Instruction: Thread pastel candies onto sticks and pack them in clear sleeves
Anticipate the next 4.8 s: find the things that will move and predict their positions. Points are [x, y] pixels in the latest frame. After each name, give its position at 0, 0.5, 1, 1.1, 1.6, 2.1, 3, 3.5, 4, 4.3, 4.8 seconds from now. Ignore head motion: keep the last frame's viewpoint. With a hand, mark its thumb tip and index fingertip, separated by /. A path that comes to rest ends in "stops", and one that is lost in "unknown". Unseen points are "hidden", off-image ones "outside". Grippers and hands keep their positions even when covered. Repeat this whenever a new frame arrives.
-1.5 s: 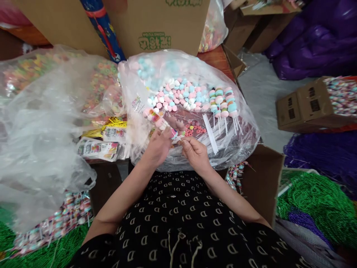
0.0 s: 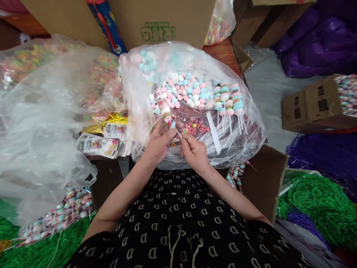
pastel candy skewer: [167, 115] [170, 112] [167, 112] [167, 114] [172, 117] [163, 118] [145, 119] [154, 112] [160, 111] stops
clear printed sleeve: [165, 109] [170, 107] [166, 108] [167, 108] [173, 113] [162, 113] [141, 114] [150, 107] [157, 105] [157, 109] [158, 108]
left hand: [177, 125]/[173, 120] [179, 127]/[177, 127] [173, 126]/[173, 124] [173, 126]/[174, 125] [173, 125]/[169, 130] unknown
right hand: [180, 140]/[174, 137] [177, 127]/[174, 126] [172, 126]/[169, 127] [172, 126]/[170, 125] [174, 132]/[172, 134] [177, 125]/[176, 121] [167, 145]/[164, 142] [168, 137]/[164, 141] [174, 136]/[168, 133] [173, 134]/[169, 137] [175, 132]/[171, 137]

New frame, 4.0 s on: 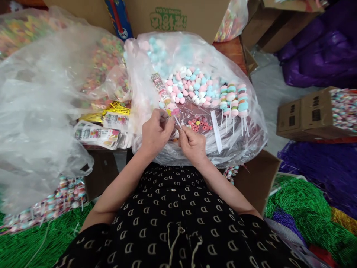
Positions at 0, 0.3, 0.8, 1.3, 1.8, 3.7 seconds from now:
left hand: [172, 118]/[166, 120] [173, 124]/[172, 131] [170, 124]/[169, 127] [180, 121]/[173, 130] [170, 106]/[175, 113] unknown
right hand: [179, 131]/[172, 128] [178, 129]/[173, 132] [181, 127]/[176, 132] [181, 128]/[177, 136] [177, 131]/[172, 136] [111, 110]/[113, 114]

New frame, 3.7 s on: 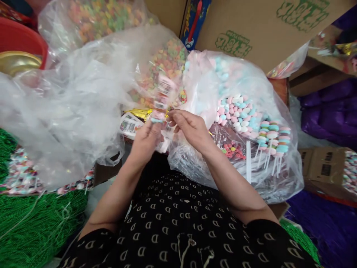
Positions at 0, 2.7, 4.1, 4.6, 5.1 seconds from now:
pastel candy skewer: hidden [165, 103] [174, 103] [184, 107] [197, 115]
clear printed sleeve: hidden [165, 98] [175, 100] [185, 102] [197, 111]
gold twist tie: [168, 115] [163, 118] [170, 121] [177, 124] [202, 134]
right hand: [171, 116]/[167, 118] [166, 122]/[164, 126] [172, 120]/[171, 124] [185, 125]/[182, 132] [204, 135]/[202, 142]

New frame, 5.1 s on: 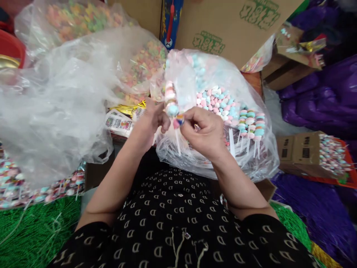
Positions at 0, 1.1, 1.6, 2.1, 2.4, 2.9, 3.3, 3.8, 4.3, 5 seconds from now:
pastel candy skewer: [172, 100] [215, 139] hidden hidden hidden hidden hidden hidden hidden hidden
clear printed sleeve: [171, 97] [215, 137] hidden hidden hidden hidden hidden hidden hidden hidden
clear printed sleeve: hidden hidden hidden [135, 127] [135, 127] [135, 125] [180, 110] [215, 130] [217, 132] [217, 138]
left hand: [146, 88]/[173, 116] [217, 147]/[215, 139] [179, 110]/[181, 108] [143, 127]/[141, 125] [145, 122]/[145, 121] [149, 115]/[147, 118] [167, 113]/[164, 115] [210, 136]/[208, 129] [208, 132]/[198, 133] [206, 131]/[196, 139]
right hand: [181, 119]/[181, 126] [229, 153]/[218, 153] unknown

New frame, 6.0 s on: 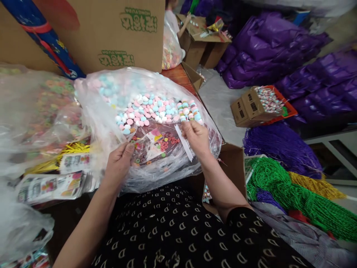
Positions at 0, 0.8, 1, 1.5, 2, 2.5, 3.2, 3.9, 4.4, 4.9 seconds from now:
clear printed sleeve: [147, 139] [131, 143] [132, 144] [139, 148] [148, 153] [146, 155] [136, 150] [145, 153] [146, 153] [149, 154]
pastel candy skewer: [188, 112] [184, 112] [174, 129] [173, 145] [147, 128] [134, 140] [177, 134] [176, 142] [176, 141] [174, 144]
left hand: [135, 143]/[134, 156] [113, 148]/[120, 156] [118, 149]/[122, 157] [121, 152]/[127, 157] [136, 152]/[139, 155] [139, 152]/[142, 155] [119, 152]/[123, 158] [127, 153]/[129, 159] [129, 153]/[132, 158] [137, 155]/[136, 161]
right hand: [182, 121]/[180, 132] [193, 128]/[190, 128] [190, 137]/[186, 135] [191, 145]/[188, 145] [171, 141]/[167, 142] [158, 147]/[156, 150] [189, 144]/[186, 148] [195, 145]/[193, 146] stops

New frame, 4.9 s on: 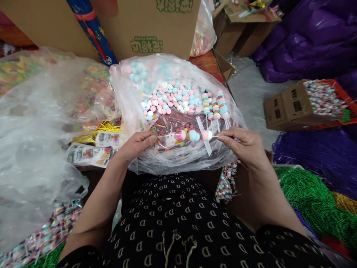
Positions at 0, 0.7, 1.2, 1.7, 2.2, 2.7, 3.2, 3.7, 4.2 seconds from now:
clear printed sleeve: [170, 139] [170, 141] [169, 142] [166, 141] [140, 116] [126, 108] [126, 121] [123, 118] [126, 123]
pastel candy skewer: [193, 136] [187, 141] [181, 144] [177, 141] [165, 127] [147, 124] [145, 128] [137, 126] [140, 129]
left hand: [158, 138]/[156, 144] [159, 137]/[154, 146] [158, 138]/[153, 146] [155, 135]/[151, 141] [109, 105]/[142, 96] [138, 108]/[147, 104] [137, 112]/[138, 116] [146, 123]/[145, 116] [127, 112]/[129, 115]
right hand: [217, 137]/[215, 138] [211, 139]/[209, 140] [207, 144]/[205, 147] [198, 142]/[200, 148] [186, 138]/[184, 143] [171, 142]/[168, 142] [167, 141]/[166, 140] [156, 140]/[159, 143] [164, 142]/[163, 142]

